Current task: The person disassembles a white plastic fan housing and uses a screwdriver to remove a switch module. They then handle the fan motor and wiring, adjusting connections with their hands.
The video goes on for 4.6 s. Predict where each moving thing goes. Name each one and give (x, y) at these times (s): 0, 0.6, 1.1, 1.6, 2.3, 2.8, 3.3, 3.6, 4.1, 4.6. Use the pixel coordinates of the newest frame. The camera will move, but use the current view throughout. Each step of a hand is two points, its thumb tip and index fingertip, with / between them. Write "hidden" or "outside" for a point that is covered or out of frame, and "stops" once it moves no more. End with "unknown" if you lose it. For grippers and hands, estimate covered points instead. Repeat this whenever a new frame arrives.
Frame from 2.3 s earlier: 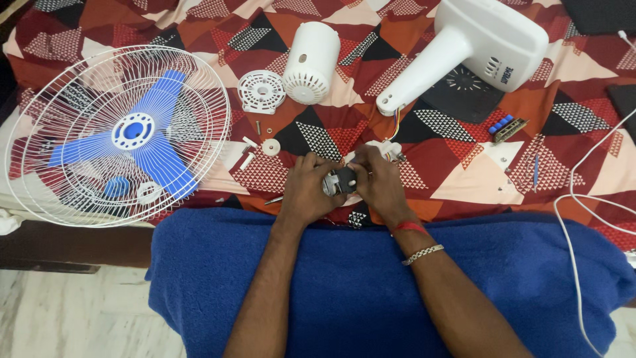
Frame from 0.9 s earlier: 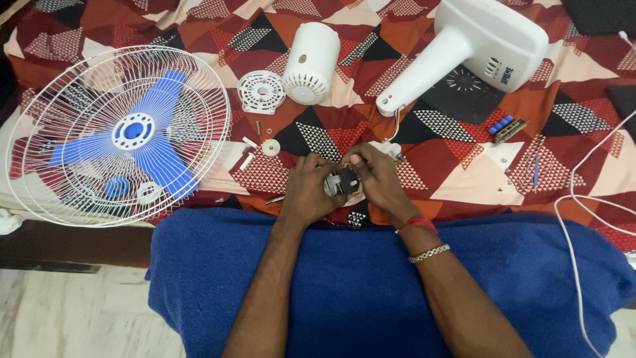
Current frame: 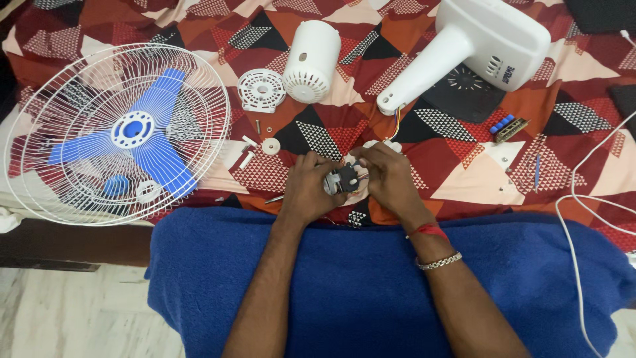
right hand: (360, 158)/(353, 150) (364, 165)/(352, 162) (359, 153)/(364, 158) (363, 175)/(368, 177) (355, 188)/(346, 198) (355, 187)/(345, 191) (357, 184)/(348, 190) (357, 185)/(349, 188) (357, 185)/(351, 187) (360, 185)/(358, 193)

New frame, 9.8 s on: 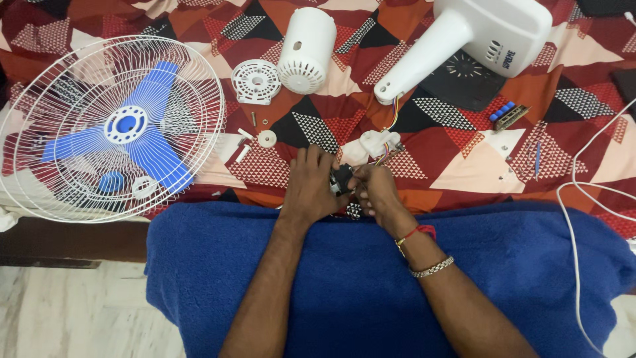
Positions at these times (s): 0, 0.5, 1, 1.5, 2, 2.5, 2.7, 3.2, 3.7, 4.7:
right hand: (361, 170)/(354, 185) (357, 176)/(353, 185) (354, 177)/(358, 180) (367, 171)/(365, 180) (355, 180)/(362, 177) (358, 173)/(363, 175) (348, 190)/(361, 174) (357, 174)/(361, 171) (361, 176)/(365, 173) (361, 171)/(364, 174)

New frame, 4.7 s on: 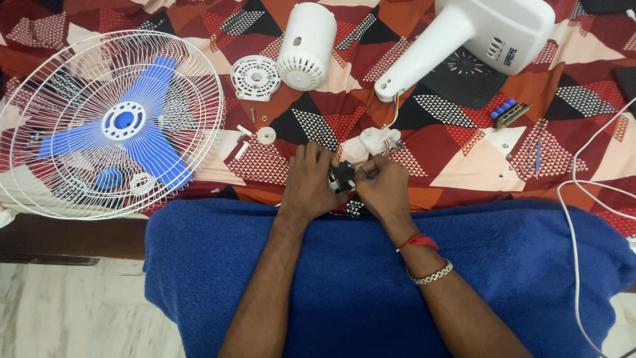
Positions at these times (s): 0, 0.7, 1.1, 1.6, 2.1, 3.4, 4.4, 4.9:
right hand: (360, 169)/(362, 173) (360, 168)/(363, 172) (350, 174)/(356, 172) (349, 171)/(357, 171) (350, 170)/(360, 169) (352, 170)/(358, 169) (367, 163)/(369, 162) (346, 168)/(350, 162)

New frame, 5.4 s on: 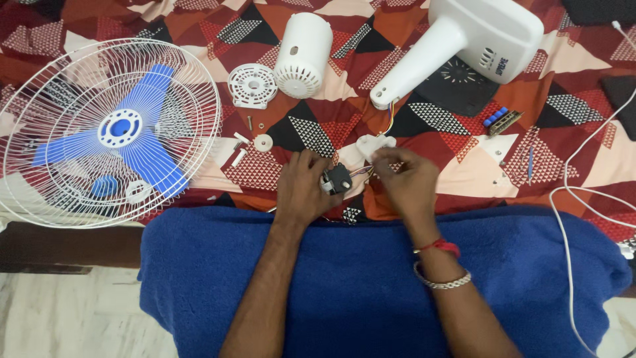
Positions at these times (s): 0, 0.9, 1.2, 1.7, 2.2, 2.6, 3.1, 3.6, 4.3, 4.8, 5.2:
black plastic gearbox cover: (340, 178) (341, 176) (341, 177) (340, 176) (340, 177) (341, 178) (339, 178) (335, 174) (333, 173) (333, 173) (384, 146)
white plastic gear with shaft: (346, 185) (347, 182) (346, 183) (346, 183) (346, 183) (346, 184) (345, 183) (341, 177) (340, 176) stops
right hand: (377, 159)/(380, 153) (457, 186)/(479, 191) (457, 211)/(473, 192) (451, 211)/(467, 197) (454, 198)/(474, 195) (476, 166)/(495, 168) (476, 151)/(496, 163) (436, 155)/(438, 151) (350, 190)/(337, 137) (342, 186)/(333, 122) (367, 167)/(387, 122)

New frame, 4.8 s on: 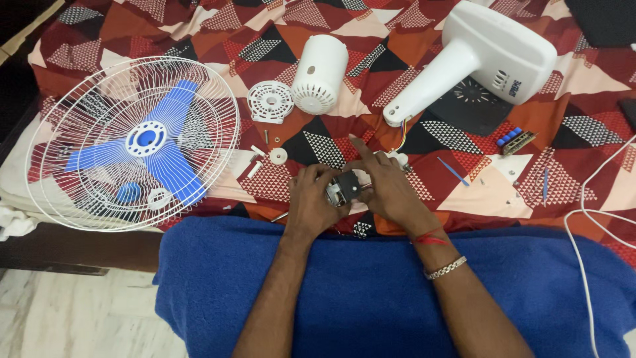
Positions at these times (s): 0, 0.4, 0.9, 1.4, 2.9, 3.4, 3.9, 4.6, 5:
black plastic gearbox cover: (349, 185) (400, 160) (449, 186) hidden (451, 190) stops
white plastic gear with shaft: (355, 188) (351, 189) (352, 189) (353, 189) (367, 175) (388, 167) (431, 153) (426, 154) (395, 156)
right hand: (358, 198)/(351, 136) (383, 180)/(404, 137) (430, 191)/(458, 194) (438, 163)/(454, 151) (378, 179)/(376, 169) (413, 168)/(401, 167) (437, 165)/(436, 160) (425, 169)/(431, 163) (400, 172)/(405, 164)

